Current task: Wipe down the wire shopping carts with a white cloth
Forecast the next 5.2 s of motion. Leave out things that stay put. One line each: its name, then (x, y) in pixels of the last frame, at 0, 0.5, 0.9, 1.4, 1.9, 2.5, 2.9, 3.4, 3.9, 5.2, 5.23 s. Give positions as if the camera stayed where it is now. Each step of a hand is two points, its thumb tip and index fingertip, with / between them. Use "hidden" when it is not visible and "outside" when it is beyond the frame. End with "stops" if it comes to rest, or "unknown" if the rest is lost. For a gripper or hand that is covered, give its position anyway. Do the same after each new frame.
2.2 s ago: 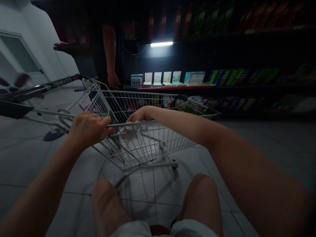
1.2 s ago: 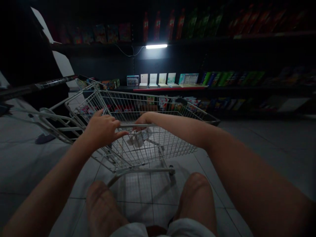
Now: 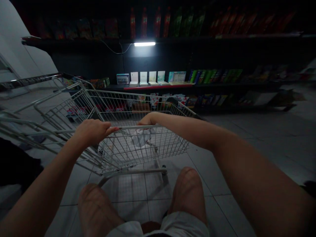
wire shopping cart: (116, 130) (117, 131) (116, 130) (116, 128) (117, 127) (118, 127) (117, 127) (115, 125) (114, 122) (118, 121) (117, 123)
white cloth: (142, 137) (146, 137) (147, 138) (152, 138) (148, 132) (147, 137) (146, 143) (143, 145) (169, 127) (174, 152) (176, 154)
left hand: (118, 129)/(106, 133) (113, 129)/(101, 134) (130, 131)/(117, 130) (151, 131)/(138, 124) (142, 140)/(130, 137) (147, 129)/(136, 134) (146, 127)/(136, 132) (140, 127)/(131, 131) (157, 122)/(146, 126) stops
right hand: (142, 136)/(139, 134) (152, 136)/(145, 133) (145, 140)/(143, 139) (150, 138)/(146, 137) (156, 138)/(149, 134) (152, 146)/(147, 145) (152, 147)/(148, 146) (149, 154)/(144, 151) (168, 137)/(163, 133) (170, 152)/(171, 147) (173, 152)/(173, 146)

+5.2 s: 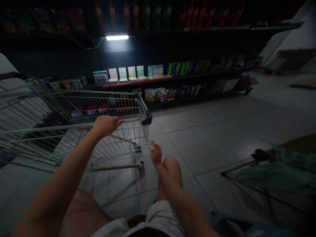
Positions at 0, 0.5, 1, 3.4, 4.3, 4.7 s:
wire shopping cart: (81, 125) (80, 125) (78, 124) (60, 134) (67, 133) (67, 134)
white cloth: (152, 146) (154, 138) hidden (132, 136) (133, 113) (121, 137)
left hand: (123, 119)/(115, 124) (122, 121)/(114, 125) (118, 122)/(109, 127) (137, 149)/(120, 122) (134, 148)/(129, 152) (125, 152)/(120, 155)

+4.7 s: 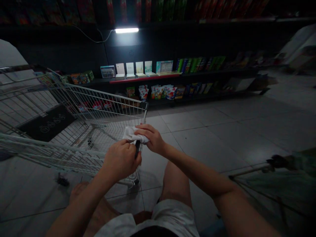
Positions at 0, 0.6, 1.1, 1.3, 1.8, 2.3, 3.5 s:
wire shopping cart: (81, 130) (80, 125) (80, 122) (79, 123) (78, 124) (77, 123) (80, 120)
white cloth: (134, 135) (135, 134) (129, 137) (125, 130) (110, 149) (117, 161) (127, 130)
left hand: (138, 151)/(133, 154) (120, 144)/(112, 148) (112, 142)/(105, 145) (110, 140)/(104, 144) (106, 139)/(100, 144) (101, 141)/(94, 144) (81, 147)/(74, 151)
right hand: (141, 138)/(134, 134) (133, 144)/(132, 134) (127, 144)/(126, 134) (124, 143)/(122, 133) (113, 158)/(109, 147) (120, 164)/(113, 160) (128, 139)/(124, 129)

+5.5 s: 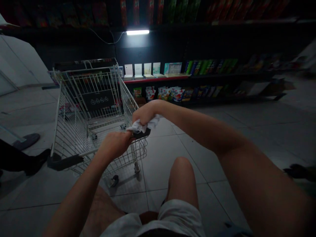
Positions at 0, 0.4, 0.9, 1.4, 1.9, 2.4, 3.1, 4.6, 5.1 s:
wire shopping cart: (99, 122) (105, 118) (109, 119) (106, 119) (106, 119) (106, 119) (105, 120) (97, 121) (99, 121)
white cloth: hidden (150, 129) (143, 145) (148, 148) (150, 140) (145, 143) (144, 151) (124, 98) (127, 102)
left hand: (133, 139)/(128, 138) (141, 131)/(136, 134) (142, 131)/(135, 135) (141, 131)/(135, 135) (141, 132)/(134, 135) (140, 132)/(133, 135) (139, 132)/(132, 136) (122, 157)/(111, 159) (120, 158)/(109, 162)

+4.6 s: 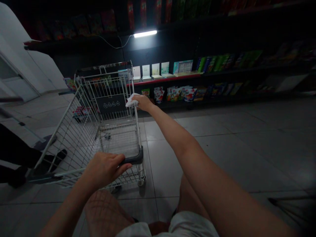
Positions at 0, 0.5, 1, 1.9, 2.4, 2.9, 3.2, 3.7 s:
wire shopping cart: (105, 126) (106, 127) (121, 123) (145, 116) (150, 117) (152, 118) (153, 118) (155, 119)
white cloth: (132, 101) (134, 106) (143, 102) (142, 154) (138, 155) (122, 166) (125, 176) (135, 175)
left hand: (129, 165)/(119, 166) (127, 166)/(116, 169) (119, 153)/(107, 163) (134, 149)/(125, 156) (129, 149)/(123, 155) (127, 146)/(118, 152) (125, 145)/(116, 151) (132, 140)/(123, 146)
right hand: (135, 103)/(131, 103) (139, 105)/(136, 107) (147, 108)/(142, 104) (142, 163)/(136, 155) (136, 160)/(131, 156) (124, 173)/(122, 171) (131, 177)/(127, 177) (140, 171)/(135, 173)

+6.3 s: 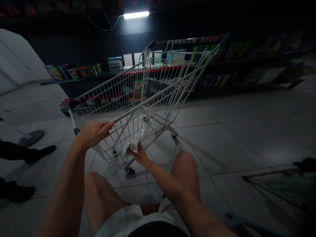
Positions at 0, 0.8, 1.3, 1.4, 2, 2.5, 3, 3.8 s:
white cloth: (131, 149) (137, 124) (141, 124) (141, 127) (151, 105) (153, 102) (155, 109) (155, 103)
left hand: (112, 123)/(110, 132) (127, 113)/(124, 120) (125, 116)/(121, 121) (124, 117)/(120, 122) (121, 118)/(117, 123) (119, 119)/(116, 124) (118, 119)/(115, 125) (135, 115)/(129, 115)
right hand: (131, 151)/(127, 149) (135, 133)/(129, 125) (139, 133)/(133, 122) (140, 134)/(135, 123) (146, 121)/(143, 107) (148, 118)/(144, 103) (153, 118)/(147, 106) (155, 106)/(156, 96)

